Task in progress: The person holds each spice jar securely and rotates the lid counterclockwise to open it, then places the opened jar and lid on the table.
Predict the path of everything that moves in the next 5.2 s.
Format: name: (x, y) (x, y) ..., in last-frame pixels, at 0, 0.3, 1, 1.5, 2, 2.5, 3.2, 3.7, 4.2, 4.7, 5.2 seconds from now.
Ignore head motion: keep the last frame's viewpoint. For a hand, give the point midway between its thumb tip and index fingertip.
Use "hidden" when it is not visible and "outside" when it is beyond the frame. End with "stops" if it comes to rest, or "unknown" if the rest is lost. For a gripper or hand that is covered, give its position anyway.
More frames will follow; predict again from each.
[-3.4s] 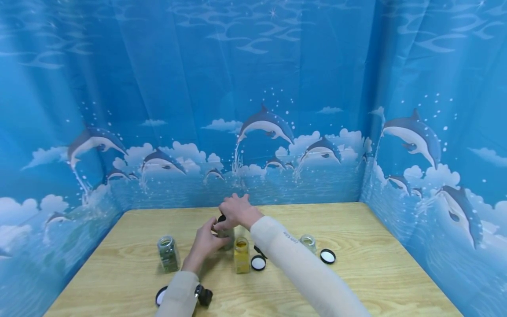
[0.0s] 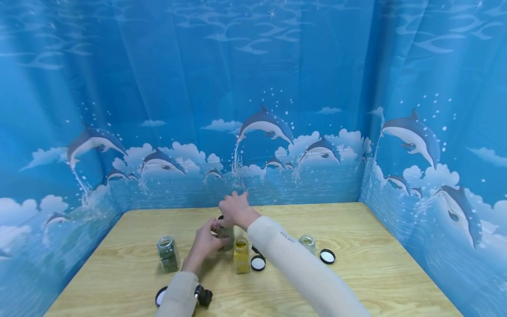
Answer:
black spice jar lid with white lining: (224, 220) (224, 220) (223, 215) (232, 207) (241, 213) (247, 221) (248, 227) (248, 232) (252, 235) stops
right hand: (219, 220) (219, 224) (220, 219) (229, 212) (241, 217) (247, 227) (250, 234) (248, 237) (249, 238) (254, 239) (255, 240)

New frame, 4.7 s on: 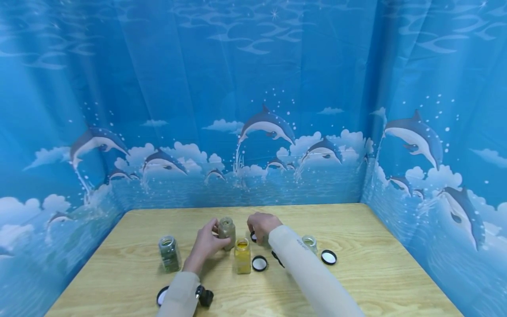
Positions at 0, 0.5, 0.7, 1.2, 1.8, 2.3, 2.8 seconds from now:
right hand: (255, 240) (256, 240) (257, 240) (257, 239) (257, 240) (256, 239) (243, 221)

